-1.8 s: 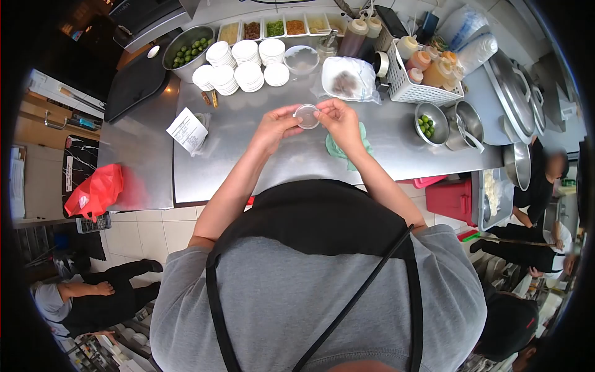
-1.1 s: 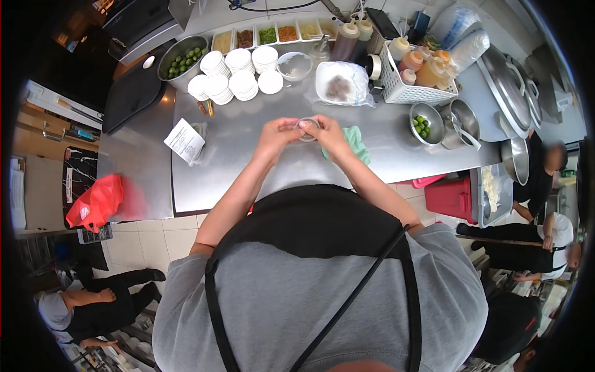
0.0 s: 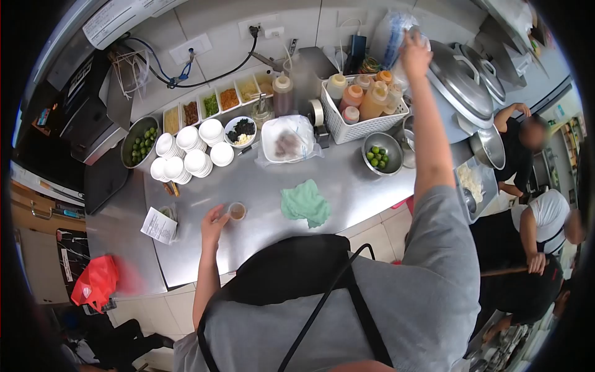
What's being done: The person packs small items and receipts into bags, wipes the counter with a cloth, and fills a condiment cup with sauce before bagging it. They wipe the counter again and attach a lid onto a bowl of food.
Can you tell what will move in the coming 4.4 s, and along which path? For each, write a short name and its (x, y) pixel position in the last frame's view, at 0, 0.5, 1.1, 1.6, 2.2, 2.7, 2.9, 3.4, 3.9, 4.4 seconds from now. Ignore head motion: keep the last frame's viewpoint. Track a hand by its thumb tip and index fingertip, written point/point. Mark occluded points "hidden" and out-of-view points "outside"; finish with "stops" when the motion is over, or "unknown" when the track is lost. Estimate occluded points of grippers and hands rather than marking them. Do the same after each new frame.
small clear lidded sauce cup: (237, 212) (237, 212) (237, 212) (237, 212) (237, 212) (237, 212) (237, 212) (237, 212) (237, 212) (235, 200)
clear plastic bag: hidden hidden hidden (241, 123) (209, 176) (211, 183) (213, 187) (208, 204) (197, 205) (216, 205)
left hand: (228, 216)/(222, 207) (212, 212)/(216, 211) (204, 199)/(210, 200) (241, 194)/(243, 176) (220, 215)/(206, 207) (198, 204)/(193, 208) (219, 213)/(212, 208) (188, 213)/(193, 204) (179, 217)/(179, 198) (213, 212)/(212, 194)
right hand: (403, 48)/(407, 35) (425, 38)/(425, 36) (434, 7)/(433, 5) (268, 59)/(263, 52) (232, 126)/(225, 120) (234, 193)/(227, 176) (244, 176)/(234, 161) (220, 201)/(212, 201) (222, 190)/(222, 183) (238, 196)/(237, 187)

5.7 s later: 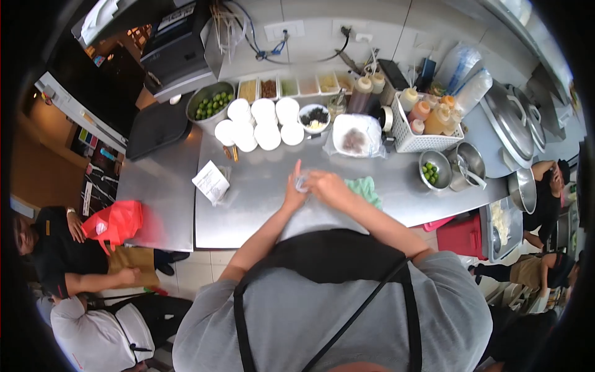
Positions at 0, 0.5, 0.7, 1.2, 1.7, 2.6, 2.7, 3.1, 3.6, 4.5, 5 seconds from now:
small clear lidded sauce cup: hidden hidden hidden hidden hidden (332, 174) (331, 175) (327, 178) (320, 182) (321, 186) (329, 187)
clear plastic bag: (302, 183) (307, 192) (305, 183) (330, 172) (314, 195) (327, 170) (325, 173) (327, 170) (320, 171) (319, 174) (332, 175)
left hand: (317, 189)/(299, 163) (318, 200)/(312, 185) (311, 193)/(308, 182) (310, 192)/(309, 181) (296, 188)/(300, 182) (324, 170)/(322, 166) (324, 171)/(322, 167) (327, 173)/(327, 165) (320, 168)/(322, 158) (318, 164)/(315, 160) (337, 151)/(339, 158)
right hand: (316, 189)/(309, 185) (310, 188)/(305, 185) (311, 185)/(305, 180) (295, 216)/(289, 209) (333, 210)/(337, 210) (322, 186)/(324, 181) (329, 177)/(331, 172) (330, 164)/(326, 166) (328, 168)/(327, 164) (328, 168)/(330, 156) (342, 138)/(341, 137)

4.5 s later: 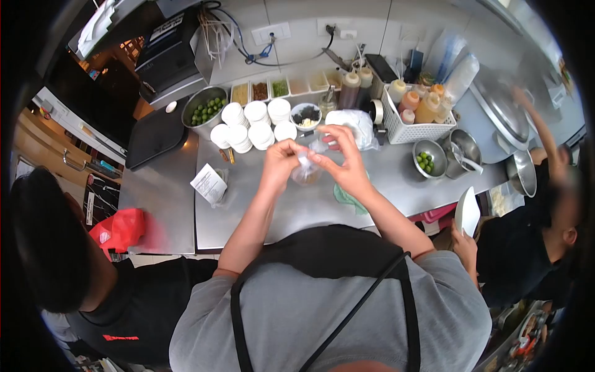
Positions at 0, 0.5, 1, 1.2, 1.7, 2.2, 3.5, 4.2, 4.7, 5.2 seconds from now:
small clear lidded sauce cup: (308, 174) (315, 174) (317, 177) (294, 176) (297, 181) stops
clear plastic bag: (308, 165) (319, 164) (319, 154) (290, 161) (295, 171) (295, 171) (295, 171) (295, 171) (290, 162) (299, 179)
white paper receipt: outside outside outside outside (277, 95) (295, 150) (307, 160) (314, 186) (292, 174) (295, 167)
left hand: (307, 156)/(304, 153) (323, 141)/(325, 148) (318, 159)/(322, 167) (295, 166)/(296, 163) (257, 131)/(254, 111) (291, 148)/(293, 145) (298, 146)/(307, 147) (291, 168)/(289, 160) (286, 156)/(278, 136) (286, 161)/(281, 145)
right hand: (316, 158)/(317, 147) (327, 128)/(326, 127) (334, 104)/(331, 102) (337, 40)/(338, 29) (309, 107)/(310, 103) (379, 126)/(382, 126) (371, 136)/(371, 130) (317, 178)/(324, 175) (294, 168)/(300, 165) (293, 152)/(298, 150)

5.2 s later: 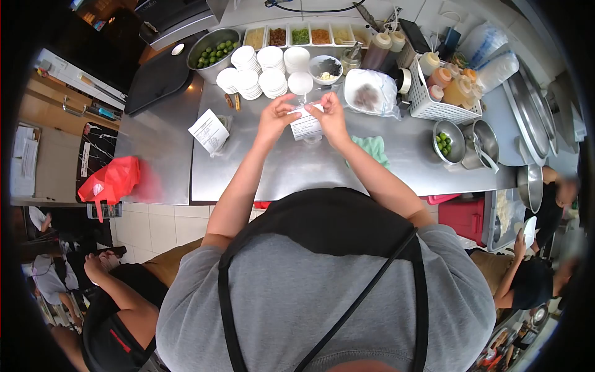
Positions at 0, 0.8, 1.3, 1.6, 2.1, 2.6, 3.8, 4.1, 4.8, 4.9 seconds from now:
clear plastic bag: (311, 136) (312, 136) (311, 136) (306, 135) (288, 121) stops
white paper receipt: (307, 122) (308, 122) (305, 123) (303, 117) (280, 104) stops
small plastic bag with receipt attached: (209, 131) (209, 131) (209, 131) (209, 131) (209, 131) (209, 131) (211, 112) (214, 104) stops
green cleaning cloth: (371, 151) (371, 151) (371, 151) (371, 151) (360, 158) (391, 148) (386, 143) (345, 145) (225, 139) (211, 161)
light wooden clothespin: (229, 101) (229, 101) (229, 101) (229, 101) hidden hidden (227, 137) (232, 131) (193, 191) (194, 186)
brown wooden clothespin: (237, 101) (237, 101) (237, 101) (237, 101) hidden hidden hidden hidden (188, 180) (190, 175)
left hand: (299, 114)/(295, 96) (305, 123)/(297, 97) (302, 124)/(299, 105) (296, 115)/(292, 97) (237, 89)/(236, 88) (244, 108)/(241, 104) (223, 141)/(222, 131) (231, 136)/(231, 128) (193, 193)/(188, 180) (194, 188)/(190, 176)
right hand: (308, 106)/(314, 104) (307, 113)/(309, 107) (309, 115)/(309, 111) (317, 113)/(321, 100) (366, 150)/(370, 141) (393, 153)/(402, 139) (378, 146)/(393, 132) (335, 156)/(345, 132) (218, 157)/(216, 135) (209, 182)/(202, 161)

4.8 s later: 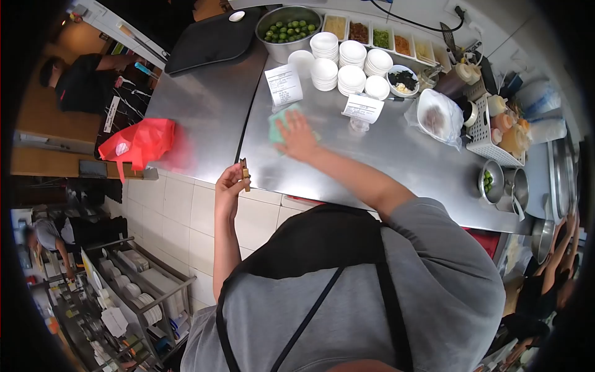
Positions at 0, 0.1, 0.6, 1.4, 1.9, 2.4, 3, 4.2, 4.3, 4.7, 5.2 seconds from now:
small clear lidded sauce cup: (359, 126) (359, 126) (361, 126) (318, 104) stops
clear plastic bag: (359, 125) (359, 125) (362, 122) (318, 103) stops
white paper receipt: (363, 108) (363, 108) (365, 111) (312, 87) stops
green cleaning cloth: (290, 126) (270, 147) (376, 164) (396, 150) (431, 165) (428, 204) (396, 178) (364, 148) stops
light wooden clothespin: (245, 178) (250, 173) (354, 119) (301, 99) (335, 145) (339, 193) (250, 177) (317, 197) (333, 204) (375, 219) (388, 233)
brown wooden clothespin: (243, 165) (247, 160) (366, 112) (321, 92) (367, 149) (367, 202) (254, 180) (330, 213) (350, 225) (404, 241) (445, 259)
left hand: (248, 180)/(243, 165) (252, 176)/(248, 161) (358, 125)/(361, 108) (314, 103)/(307, 89) (351, 153)/(348, 138) (353, 202)/(351, 191) (252, 182)/(253, 174) (321, 203)/(330, 193) (340, 215)/(348, 203) (384, 226)/(386, 216) (401, 243)/(402, 235)
right hand: (276, 143)/(278, 119) (261, 169)/(258, 145) (366, 177)/(370, 156) (371, 154)/(391, 135) (419, 168)/(428, 155) (417, 216)/(428, 201) (373, 178)/(394, 163) (326, 188)/(324, 181) (347, 197)/(343, 195) (403, 217)/(398, 221) (432, 244)/(429, 239)

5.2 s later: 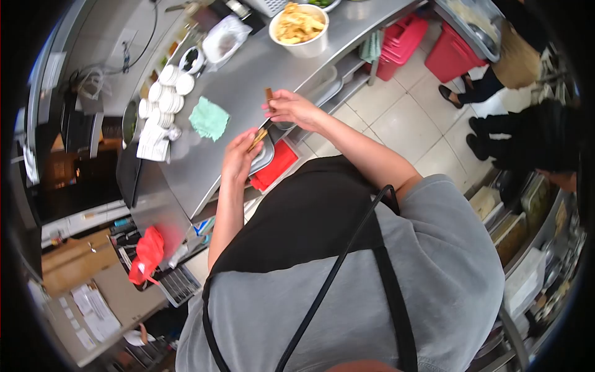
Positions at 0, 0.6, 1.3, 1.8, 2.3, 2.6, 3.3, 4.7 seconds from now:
light wooden clothespin: (258, 139) (249, 142) (250, 137) (255, 124) (254, 117) (254, 122) (257, 121) (342, 76)
brown wooden clothespin: (270, 98) (326, 64) (366, 45) hidden hidden hidden hidden hidden
left hand: (251, 136)/(255, 130) (244, 140)/(246, 133) (244, 137)/(246, 131) (247, 129)/(250, 124) (245, 128)/(247, 120) (246, 131)/(247, 123) (247, 130)/(248, 123) (258, 217)/(254, 214)
right hand: (271, 103)/(269, 104) (359, 62)/(360, 52) (366, 47)/(370, 41) (370, 37)/(375, 36) (356, 74)/(355, 72) (383, 48)/(378, 50) (382, 37)/(373, 36) (344, 80)/(347, 78)

